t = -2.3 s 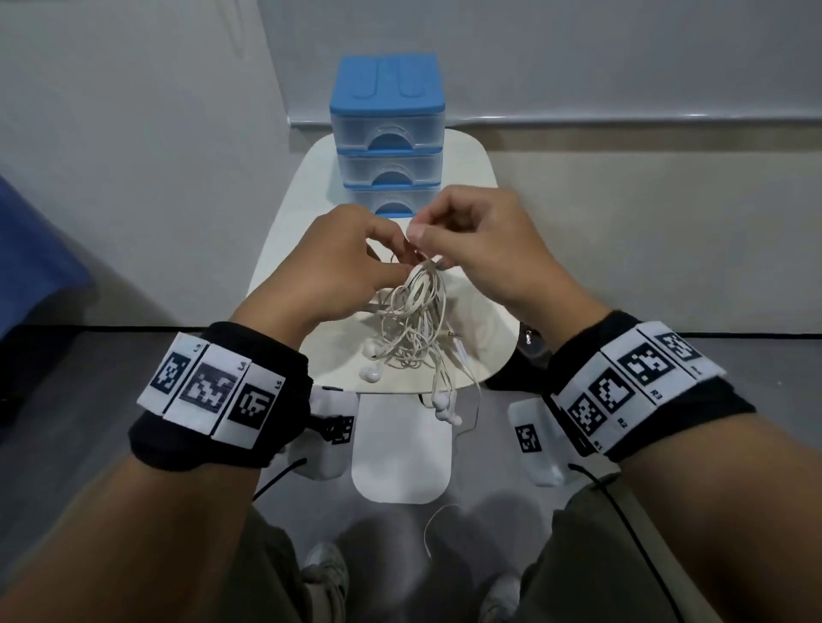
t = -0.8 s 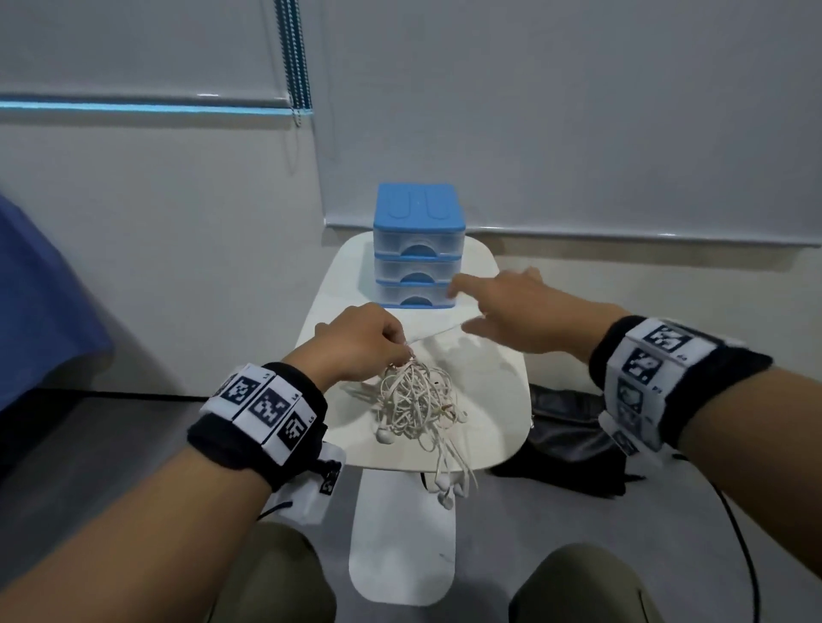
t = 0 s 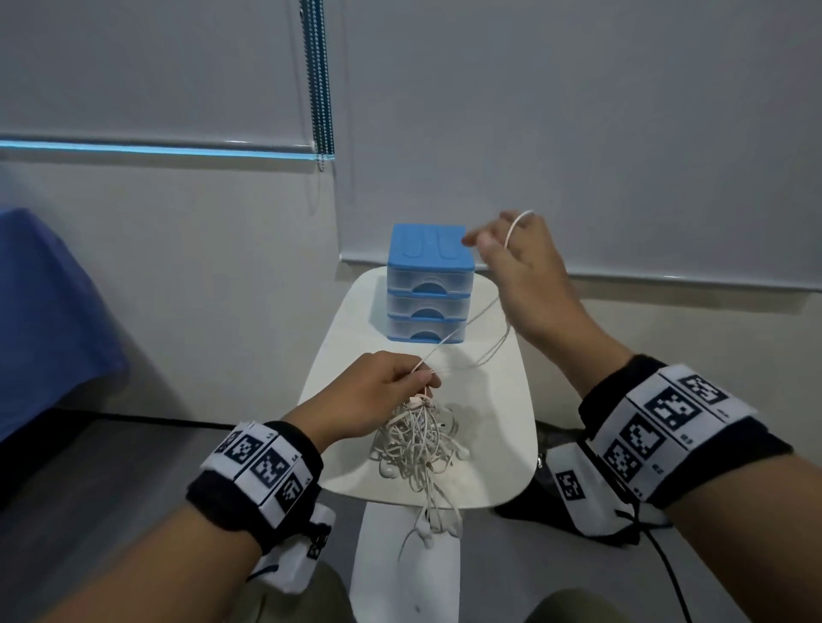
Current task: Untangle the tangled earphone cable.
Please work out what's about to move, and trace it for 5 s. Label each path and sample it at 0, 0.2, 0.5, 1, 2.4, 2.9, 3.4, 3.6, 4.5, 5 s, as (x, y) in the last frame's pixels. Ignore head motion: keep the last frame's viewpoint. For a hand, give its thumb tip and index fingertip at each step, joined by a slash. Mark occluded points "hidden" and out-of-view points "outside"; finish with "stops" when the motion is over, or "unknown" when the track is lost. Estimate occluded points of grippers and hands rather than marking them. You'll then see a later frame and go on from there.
tangled white earphone cables: (417, 439) (417, 438) (419, 441) (427, 446) (425, 456) (431, 451) (443, 445) (430, 412) (423, 423) (435, 421)
left hand: (428, 370)/(438, 390) (421, 353)/(438, 382) (442, 348)/(445, 380) (439, 389)/(430, 410) (420, 402)/(434, 399) (420, 402)/(426, 382) (439, 437)/(440, 391) (429, 392)/(430, 361) (405, 402)/(411, 402) (437, 407)/(441, 390)
right hand: (484, 235)/(464, 249) (478, 309)/(480, 333) (445, 349)/(426, 326) (572, 191)/(549, 196) (506, 331)/(504, 337) (445, 391)/(447, 407) (457, 353)/(451, 372) (465, 326)/(462, 345) (456, 409)/(449, 418) (458, 406)/(463, 419)

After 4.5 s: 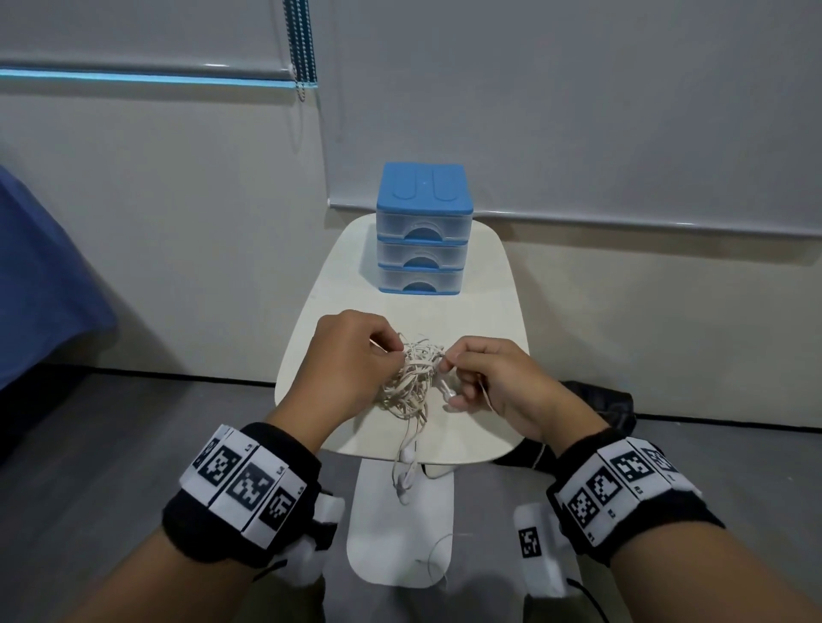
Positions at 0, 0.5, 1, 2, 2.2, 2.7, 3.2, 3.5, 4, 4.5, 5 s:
tangled white earphone cables: (414, 378) (426, 376) (428, 383) (416, 380) (412, 382) (420, 380) (426, 382) (423, 386) (425, 386) (429, 385) (432, 377)
left hand: (395, 356)/(401, 355) (429, 360)/(433, 343) (436, 350)/(436, 345) (437, 328)/(438, 326) (429, 322)/(437, 318) (428, 307)/(442, 306) (441, 321)/(440, 333) (412, 292)/(420, 308) (434, 280)/(438, 299) (456, 330)/(449, 340) (457, 298)/(462, 305)
right hand: (449, 362)/(442, 373) (451, 360)/(456, 373) (443, 351)/(450, 364) (439, 334)/(438, 333) (439, 337)/(444, 340) (445, 335)/(450, 351) (448, 335)/(455, 342) (449, 345)/(457, 353) (443, 325)/(444, 340) (451, 285)/(450, 300) (447, 265)/(439, 238)

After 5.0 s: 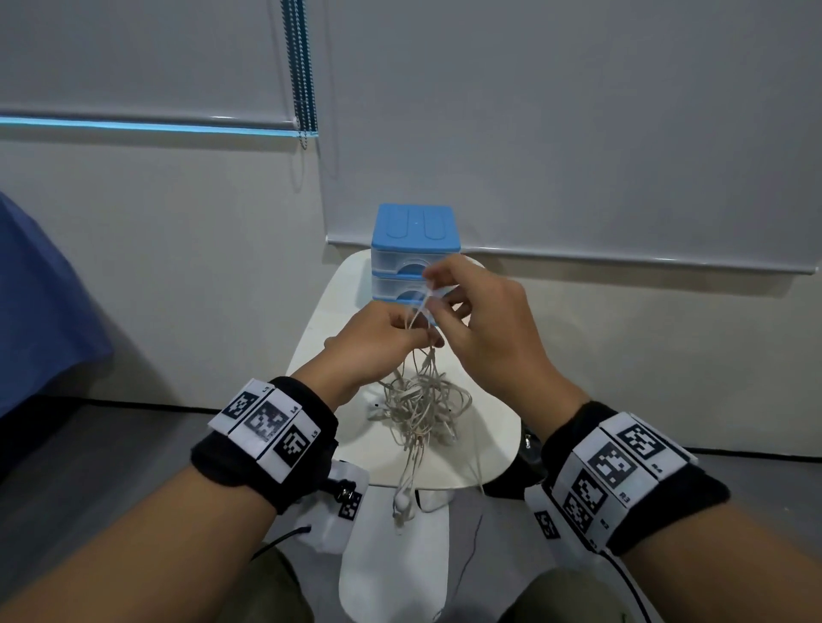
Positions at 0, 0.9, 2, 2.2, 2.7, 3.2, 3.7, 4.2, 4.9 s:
tangled white earphone cables: (421, 405) (425, 408) (419, 408) (422, 410) (421, 414) (422, 419) (422, 415) (428, 422) (432, 425)
left hand: (444, 330)/(449, 337) (439, 352)/(438, 367) (439, 347)/(439, 365) (439, 340)/(442, 362) (441, 360)/(433, 370) (442, 370)/(439, 378) (437, 317)/(446, 341) (440, 386)/(436, 386) (429, 413)/(424, 405)
right hand: (435, 301)/(427, 276) (473, 192)/(458, 207) (532, 140)/(536, 127) (435, 331)/(447, 332) (476, 208)/(471, 239) (631, 125)/(637, 161) (438, 359)/(443, 372) (483, 265)/(502, 284) (533, 283)/(509, 302)

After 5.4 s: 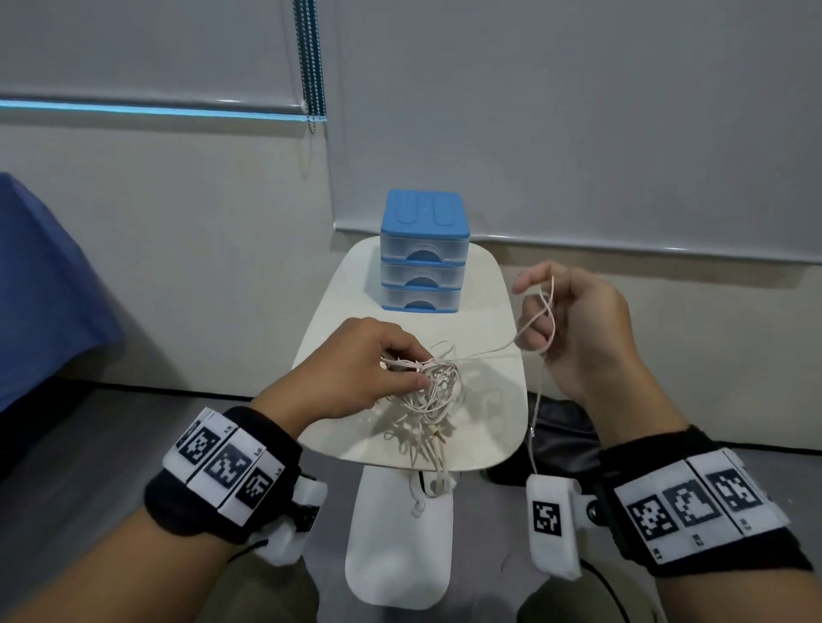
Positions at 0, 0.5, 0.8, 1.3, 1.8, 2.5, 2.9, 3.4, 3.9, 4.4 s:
tangled white earphone cables: (428, 396) (422, 403) (427, 390) (425, 384) (416, 405) (431, 419) (434, 421) (439, 426) (426, 429) (429, 435)
left hand: (426, 380)/(431, 367) (428, 369)/(433, 369) (433, 369)/(443, 332) (430, 364)/(421, 360) (443, 364)/(434, 378) (427, 394)/(447, 351) (412, 396)/(437, 358) (433, 395)/(435, 371) (423, 392)/(416, 376) (424, 415)/(436, 408)
right hand: (546, 290)/(519, 292) (415, 348)/(439, 361) (442, 330)/(453, 345) (473, 270)/(479, 287) (464, 324)/(465, 340) (448, 388)/(439, 378) (458, 377)/(460, 378) (466, 379)/(468, 378) (439, 396)/(433, 391) (446, 411)/(449, 411)

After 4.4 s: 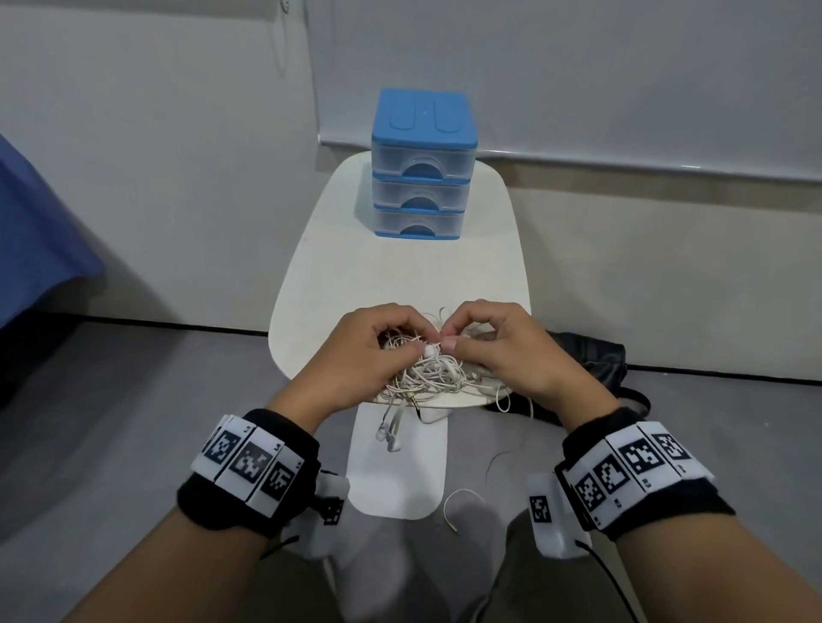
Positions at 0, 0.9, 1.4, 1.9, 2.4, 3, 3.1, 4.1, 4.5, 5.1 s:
tangled white earphone cables: (429, 370) (432, 364) (421, 364) (408, 362) (416, 341) (412, 350) (412, 349) (408, 330) (408, 330) (413, 366)
left hand: (424, 349)/(437, 341) (436, 336)/(434, 336) (444, 309)/(439, 280) (427, 307)/(424, 300) (429, 256)/(426, 256) (436, 283)/(437, 246) (431, 283)/(436, 264) (421, 247)/(421, 243) (415, 251)/(420, 247) (460, 366)/(458, 330)
right hand: (447, 345)/(451, 345) (452, 310)/(454, 315) (447, 272)/(447, 280) (434, 265)/(437, 274) (468, 259)/(470, 272) (499, 196)/(487, 205) (493, 182)/(483, 191) (505, 171)/(495, 179) (532, 147)/(528, 139) outside

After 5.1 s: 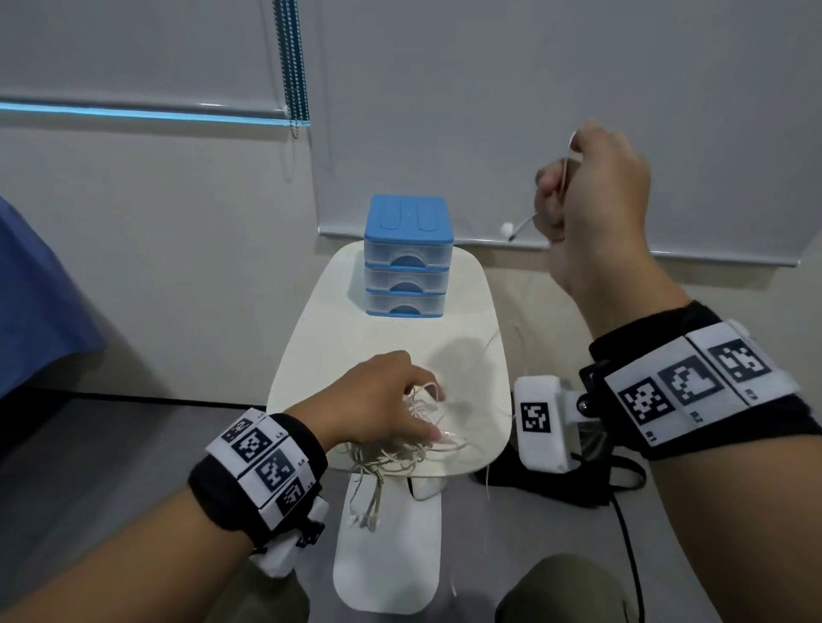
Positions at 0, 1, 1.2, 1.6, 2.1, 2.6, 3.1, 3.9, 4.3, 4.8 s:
tangled white earphone cables: (401, 437) (388, 445) (389, 444) (401, 422) (388, 366) (391, 299) (376, 294) (387, 287) (390, 281) (403, 283)
left hand: (444, 436)/(442, 402) (416, 403)/(402, 407) (434, 402)/(414, 403) (407, 421)/(407, 406) (401, 336)/(411, 334) (425, 290)/(430, 239) (387, 268)/(399, 267) (397, 258)/(390, 265) (402, 244)/(402, 255) (411, 274)/(410, 269)
right hand: (584, 141)/(582, 152) (434, 437)/(428, 429) (432, 422)/(437, 424) (434, 381)/(430, 403) (429, 333)/(424, 344) (436, 245)/(431, 261) (451, 224)/(443, 239) (449, 212)/(433, 229) (430, 234)/(430, 251) (468, 211)/(461, 222)

